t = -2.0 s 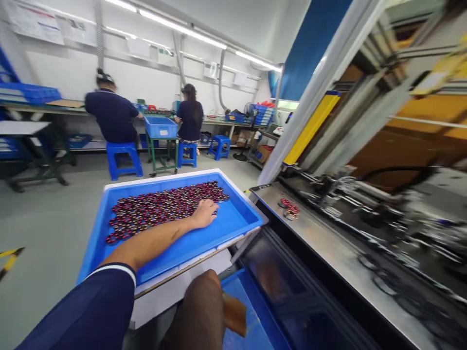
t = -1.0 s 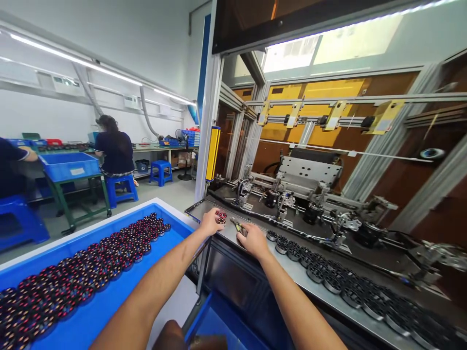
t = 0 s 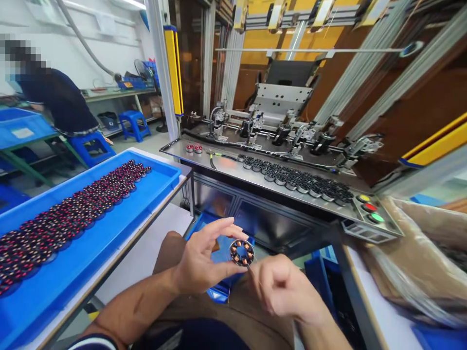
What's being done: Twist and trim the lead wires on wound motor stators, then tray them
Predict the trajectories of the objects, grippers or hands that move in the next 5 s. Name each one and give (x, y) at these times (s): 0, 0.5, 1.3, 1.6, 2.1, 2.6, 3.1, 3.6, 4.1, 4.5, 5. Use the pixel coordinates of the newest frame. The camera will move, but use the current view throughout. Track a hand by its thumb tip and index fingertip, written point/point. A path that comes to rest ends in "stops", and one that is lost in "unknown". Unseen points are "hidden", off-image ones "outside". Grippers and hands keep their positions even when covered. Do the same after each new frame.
copper-wound motor stator: (242, 253) (235, 256) (225, 250) (230, 256) (225, 253) (229, 264) (228, 267) (225, 259) (228, 263) (228, 264) (233, 274)
left hand: (245, 267)/(233, 218) (239, 267)/(231, 224) (230, 271)/(226, 222) (229, 271)/(228, 228) (227, 275)/(232, 242) (234, 271)/(236, 251) (233, 273)/(239, 253) (230, 270)/(232, 246) (229, 276)/(236, 250) (227, 277)/(236, 251) (239, 294)/(246, 267)
right hand: (264, 298)/(268, 306) (228, 295)/(228, 301) (233, 299)/(249, 319) (239, 269)/(251, 273) (241, 259)/(241, 274) (238, 263)/(239, 272) (242, 262)/(242, 266) (241, 266)/(239, 277) (248, 267)/(243, 271) (242, 274)/(238, 279) (239, 302)/(234, 272)

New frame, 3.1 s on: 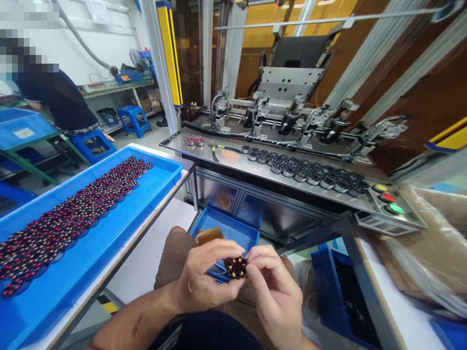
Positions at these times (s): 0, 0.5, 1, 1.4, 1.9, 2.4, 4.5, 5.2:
copper-wound motor stator: (236, 266) (232, 257) (235, 262) (235, 263) (240, 275) (243, 268) (240, 266) (250, 277)
left hand: (241, 272)/(247, 252) (237, 269)/(239, 245) (236, 276)/(244, 249) (235, 277)/(243, 250) (249, 297)/(255, 266) (248, 292)/(254, 260) (235, 297)/(232, 259) (243, 284)/(249, 270)
right hand: (250, 261)/(250, 265) (250, 265)/(248, 277) (257, 267)/(252, 271) (251, 273)/(247, 281) (249, 307)/(242, 276) (256, 277)/(248, 285) (260, 260)/(255, 268) (265, 279)/(273, 253)

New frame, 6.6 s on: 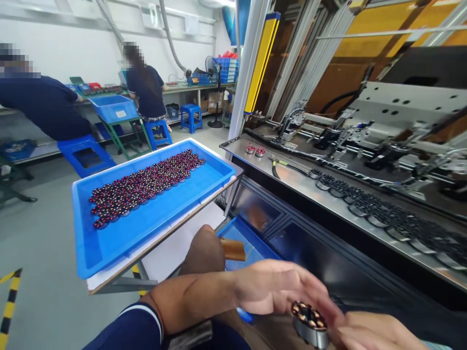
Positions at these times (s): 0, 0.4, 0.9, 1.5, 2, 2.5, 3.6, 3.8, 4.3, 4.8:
copper-wound motor stator: (309, 324) (312, 297) (332, 315) (326, 298) (330, 307) (318, 304) (309, 320) (301, 307) (251, 242) (231, 218)
left hand: (299, 286)/(313, 301) (314, 326)/(310, 280) (321, 310)/(340, 315) (326, 321)/(317, 287) (323, 339)/(315, 284) (330, 332)/(327, 291) (305, 335)/(341, 331) (303, 323)/(328, 314) (252, 253)/(257, 236) (236, 227)/(234, 208)

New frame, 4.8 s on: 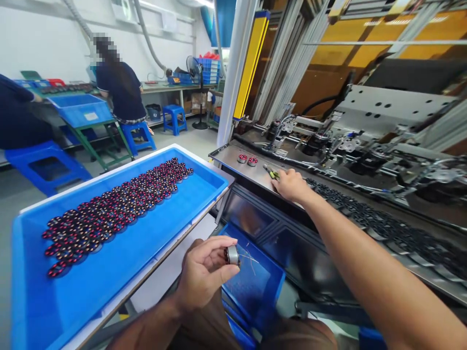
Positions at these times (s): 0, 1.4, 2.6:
copper-wound motor stator: (232, 256) outside outside
green and black wire cutters: (273, 174) outside outside
left hand: (239, 269)/(234, 242) outside/(330, 338) outside
right hand: (269, 180)/(273, 173) outside outside

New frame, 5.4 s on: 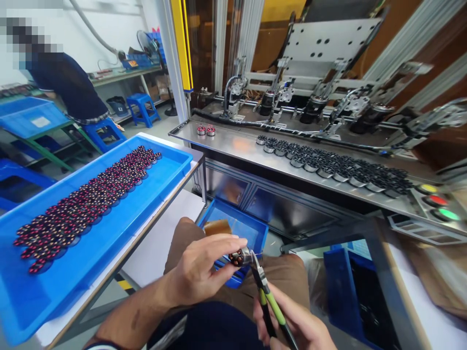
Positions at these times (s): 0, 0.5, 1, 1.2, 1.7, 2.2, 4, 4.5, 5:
copper-wound motor stator: (239, 257) (238, 251) (200, 238) (151, 234) (151, 171) hidden hidden hidden hidden
red-wound motor stator: (201, 130) (201, 130) (201, 130) (201, 130) (201, 130) (201, 130) (233, 269) (232, 262) (222, 240)
green and black wire cutters: hidden (279, 282) (261, 226) (246, 145) (233, 136) stops
left hand: (234, 264)/(243, 245) (233, 259)/(247, 249) (195, 242)/(200, 225) (147, 237)/(146, 213) (158, 168)/(154, 164) (180, 139)/(177, 133) (244, 289)/(238, 245) (248, 268)/(241, 239) (235, 265)/(221, 222)

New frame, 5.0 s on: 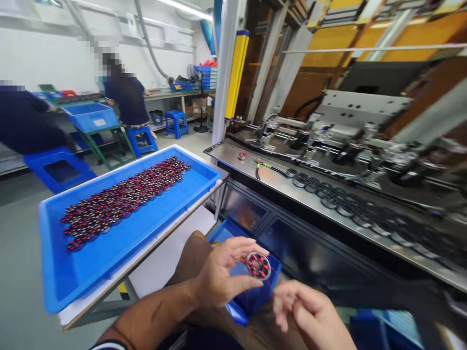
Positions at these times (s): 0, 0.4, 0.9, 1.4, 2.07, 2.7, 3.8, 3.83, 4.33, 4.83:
red-wound motor stator: (258, 265) (264, 284) (275, 290) (274, 289) (270, 295) (265, 287) (276, 299) (277, 300) (285, 309) (286, 305)
left hand: (267, 296)/(256, 247) (274, 311)/(264, 251) (276, 316)/(268, 257) (285, 325)/(280, 278) (271, 306)/(279, 283) (272, 308)/(273, 274) (277, 318)/(284, 286) (279, 320)/(284, 287) (296, 345)/(291, 301) (298, 334)/(287, 290)
right hand: (282, 305)/(270, 307) (279, 287)/(284, 322) (293, 311)/(298, 316) (289, 300)/(290, 318) (284, 301)/(286, 302) (288, 301)/(284, 316) (295, 325)/(296, 331) (296, 326)/(297, 325) (294, 331)/(296, 330) (305, 317)/(300, 320)

